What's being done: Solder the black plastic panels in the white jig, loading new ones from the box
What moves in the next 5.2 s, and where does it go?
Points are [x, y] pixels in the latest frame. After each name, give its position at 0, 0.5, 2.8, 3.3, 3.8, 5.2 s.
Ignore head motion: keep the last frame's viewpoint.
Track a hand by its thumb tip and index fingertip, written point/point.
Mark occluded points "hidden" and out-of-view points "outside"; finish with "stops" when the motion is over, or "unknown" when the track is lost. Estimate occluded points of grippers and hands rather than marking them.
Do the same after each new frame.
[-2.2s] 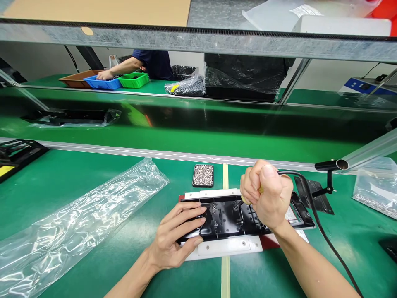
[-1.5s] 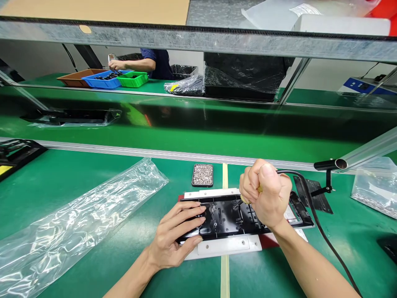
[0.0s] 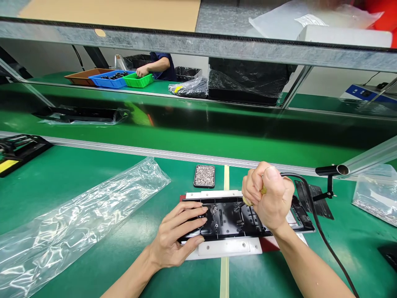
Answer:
yellow-handled corded soldering iron: [256, 195] [255, 195] hidden hidden [264, 192] [255, 195]

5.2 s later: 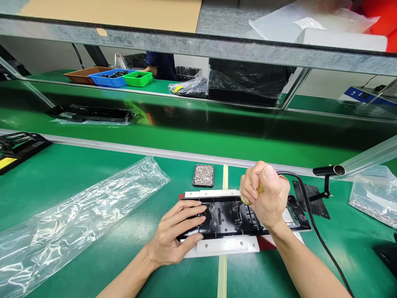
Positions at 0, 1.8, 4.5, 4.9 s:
yellow-handled corded soldering iron: [252, 194] [264, 193] [265, 193] [257, 192]

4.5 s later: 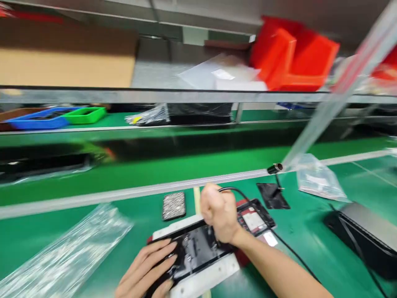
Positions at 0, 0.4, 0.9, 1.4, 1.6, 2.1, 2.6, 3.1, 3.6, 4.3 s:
yellow-handled corded soldering iron: [213, 211] [205, 214] stops

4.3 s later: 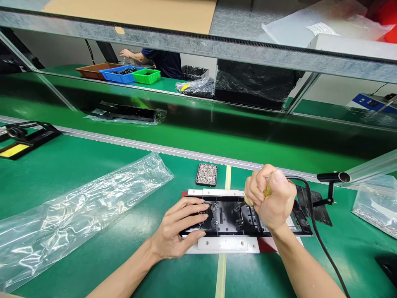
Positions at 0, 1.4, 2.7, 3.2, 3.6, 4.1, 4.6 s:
right hand: [272, 166]/[265, 191] [261, 166]/[266, 190] [261, 167]/[266, 191] [249, 167]/[256, 188] [248, 169]/[257, 190] [261, 166]/[268, 191] [261, 166]/[267, 191]

